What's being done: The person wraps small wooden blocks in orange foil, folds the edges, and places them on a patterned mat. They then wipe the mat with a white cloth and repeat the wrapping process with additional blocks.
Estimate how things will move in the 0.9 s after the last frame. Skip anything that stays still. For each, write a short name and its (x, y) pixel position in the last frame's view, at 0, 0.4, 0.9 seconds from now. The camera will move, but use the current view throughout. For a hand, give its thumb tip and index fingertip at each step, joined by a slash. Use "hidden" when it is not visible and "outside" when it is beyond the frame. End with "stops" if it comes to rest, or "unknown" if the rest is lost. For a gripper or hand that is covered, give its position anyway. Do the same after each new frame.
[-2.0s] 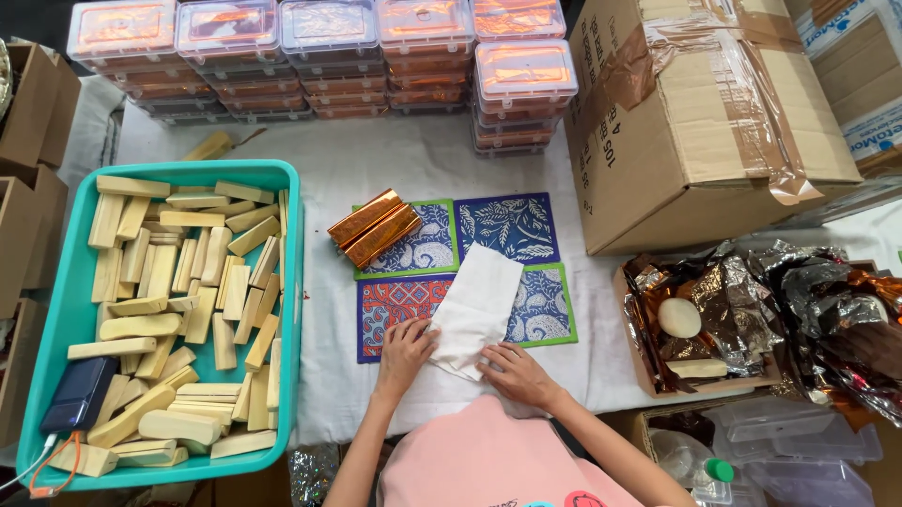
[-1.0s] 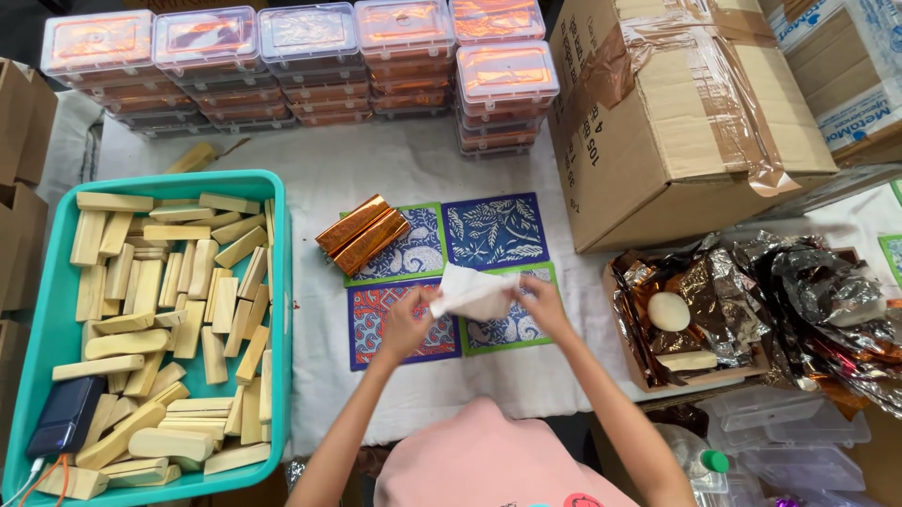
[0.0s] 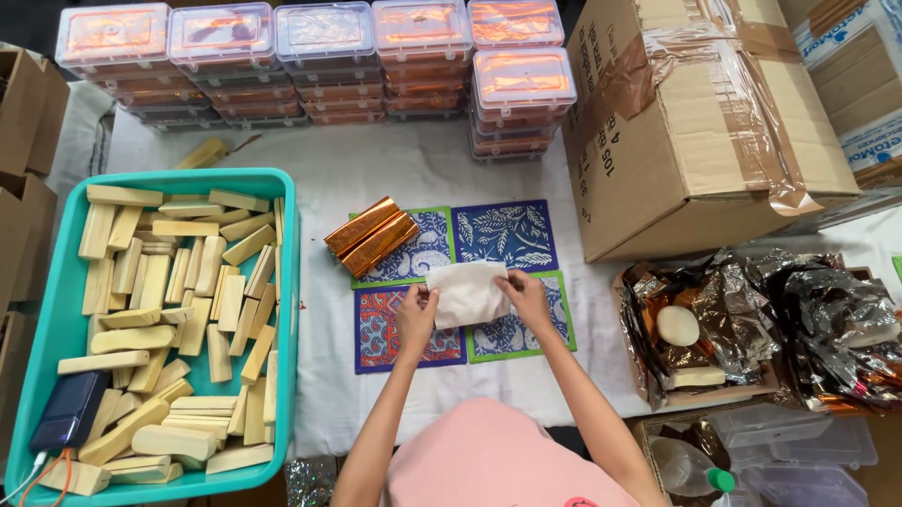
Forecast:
white cloth: (467, 293) (463, 290) (487, 289)
left hand: (437, 290)/(430, 294) (477, 339)/(463, 294) (466, 296)/(465, 285)
right hand: (496, 280)/(499, 279) (472, 329)/(473, 289) (539, 296)/(536, 279)

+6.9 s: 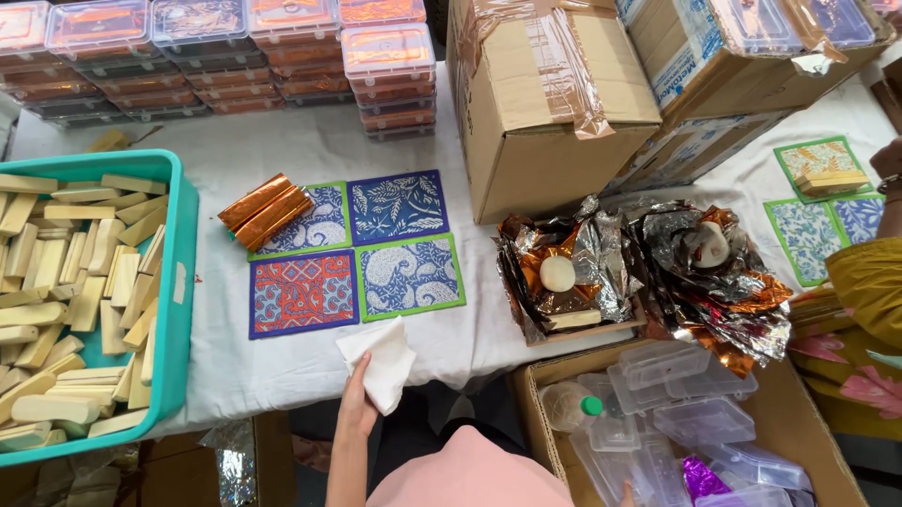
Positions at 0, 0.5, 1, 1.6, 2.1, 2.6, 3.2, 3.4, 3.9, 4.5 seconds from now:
white cloth: (381, 361) (340, 337) (288, 330) (269, 343) (278, 338) (274, 339) (278, 336) (278, 335) (277, 335) (312, 252)
clear plastic hinged box: hidden hidden (599, 347) (359, 248) (345, 244) (360, 254) (366, 268) (367, 266) (368, 267) (375, 260)
left hand: (367, 355)/(375, 350) (327, 334)/(339, 328) (269, 325)/(287, 320) (249, 340)/(269, 333) (257, 338)/(276, 329) (253, 339)/(271, 330) (258, 335)/(276, 327) (257, 336)/(276, 327) (256, 337)/(274, 329) (335, 277)/(312, 251)

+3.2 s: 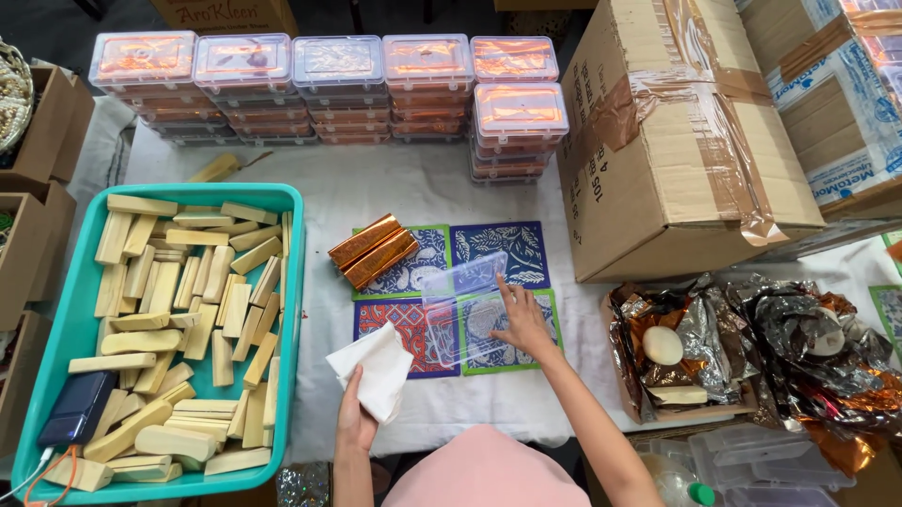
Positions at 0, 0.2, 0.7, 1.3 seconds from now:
white cloth: (374, 369) (374, 369) (372, 368) (423, 292)
left hand: (358, 368)/(369, 359) (357, 369)/(369, 359) (355, 370)/(367, 360) (444, 321)/(421, 291)
right hand: (490, 335)/(499, 274) (490, 337)/(495, 270) (485, 340)/(497, 271) (503, 324)/(525, 290)

